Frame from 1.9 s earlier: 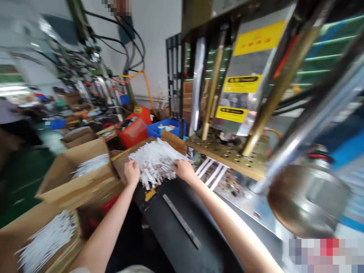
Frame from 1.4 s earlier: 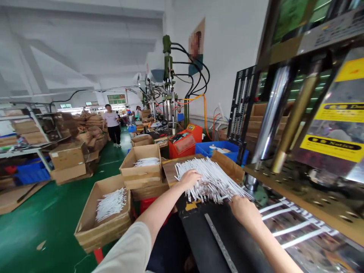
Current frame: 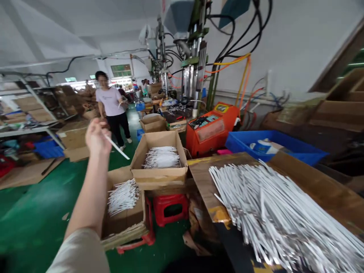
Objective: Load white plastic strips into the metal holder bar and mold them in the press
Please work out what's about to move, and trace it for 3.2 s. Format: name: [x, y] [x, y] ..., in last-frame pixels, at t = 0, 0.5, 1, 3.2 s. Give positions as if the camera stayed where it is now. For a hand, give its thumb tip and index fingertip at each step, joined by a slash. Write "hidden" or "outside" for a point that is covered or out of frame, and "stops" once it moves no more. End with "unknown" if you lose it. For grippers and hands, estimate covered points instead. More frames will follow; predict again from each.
white plastic strip: [115, 146] hidden hidden outside

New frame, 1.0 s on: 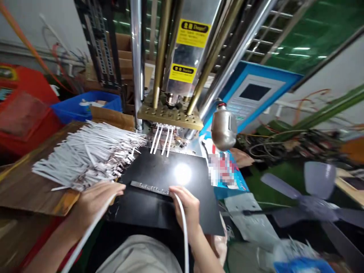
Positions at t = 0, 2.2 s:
metal holder bar: [152, 189] [151, 181]
white plastic strip: [184, 227] [160, 213]

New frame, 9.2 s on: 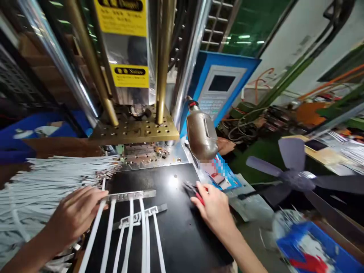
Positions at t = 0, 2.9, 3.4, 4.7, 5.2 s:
metal holder bar: [140, 216] [140, 216] [140, 216] [136, 218] [143, 228]
red-handled pliers: [196, 193] [179, 169] stops
white plastic strip: [108, 235] [136, 165] stops
white plastic strip: [130, 235] [147, 164] stops
white plastic strip: [93, 235] [130, 166] stops
white plastic strip: [144, 235] [150, 163] stops
white plastic molding runner: [138, 217] [138, 217] [138, 217] [136, 217] [155, 195]
left hand: [97, 202]/[107, 197] outside/[91, 261] outside/[90, 262] [112, 228]/[116, 221] [112, 232]/[117, 232]

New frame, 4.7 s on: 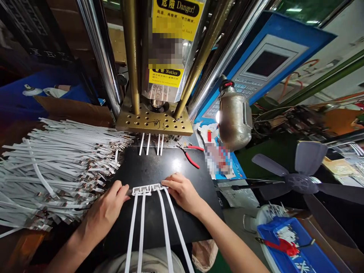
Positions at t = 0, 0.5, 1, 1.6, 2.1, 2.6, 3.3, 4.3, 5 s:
metal holder bar: [148, 190] [153, 199] [157, 195] [148, 214] [148, 214] [148, 214] [148, 214] [142, 209] [141, 204]
bunch of four molded white strips: [154, 230] [154, 230] [155, 239] [154, 203] [38, 245] outside [13, 217] stops
white plastic strip: hidden hidden hidden hidden hidden hidden hidden [81, 244] [131, 252]
white plastic strip: hidden hidden hidden hidden hidden hidden hidden [173, 191] [155, 243]
white plastic molding runner: [148, 189] [165, 173] hidden hidden hidden hidden hidden hidden hidden
left hand: [127, 195]/[129, 189] [126, 197]/[130, 198] [128, 214]/[141, 202] [145, 194]/[151, 196] [31, 234]/[46, 243] [15, 225]/[19, 242] [73, 202]/[82, 199] [119, 194]/[124, 186] [136, 210]/[141, 210]
right hand: [168, 190]/[163, 184] [175, 158]/[171, 158] [233, 214]/[230, 206] [159, 197]/[148, 196] [9, 234]/[31, 232] [39, 201]/[37, 198] [104, 183]/[107, 184] [161, 210]/[157, 213] [154, 203]/[148, 211]

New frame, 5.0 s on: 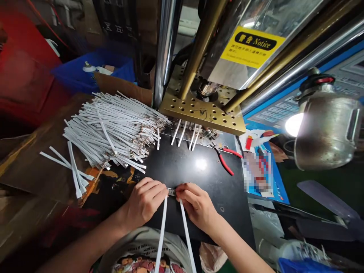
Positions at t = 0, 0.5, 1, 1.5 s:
white plastic strip: [187, 234] [193, 205] stops
white plastic strip: hidden hidden [112, 198] [147, 200]
white plastic strip: hidden hidden [223, 184] [219, 226]
left hand: [166, 195]/[170, 197] [137, 174]/[143, 176] [135, 164]/[141, 156] [155, 191]/[162, 191]
right hand: [183, 195]/[177, 200] [142, 165]/[143, 164] [194, 195]/[190, 197] [189, 199]/[183, 200]

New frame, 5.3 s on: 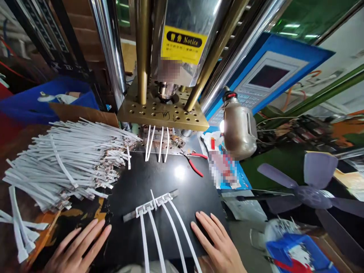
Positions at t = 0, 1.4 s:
white plastic strip: [156, 241] [144, 248]
white plastic strip: [176, 237] [165, 249]
white plastic strip: [144, 243] [132, 244]
white plastic strip: [187, 234] [177, 251]
left hand: [90, 253]/[110, 231] [131, 208]/[134, 203]
right hand: [203, 248]/[192, 226] [166, 198]/[162, 198]

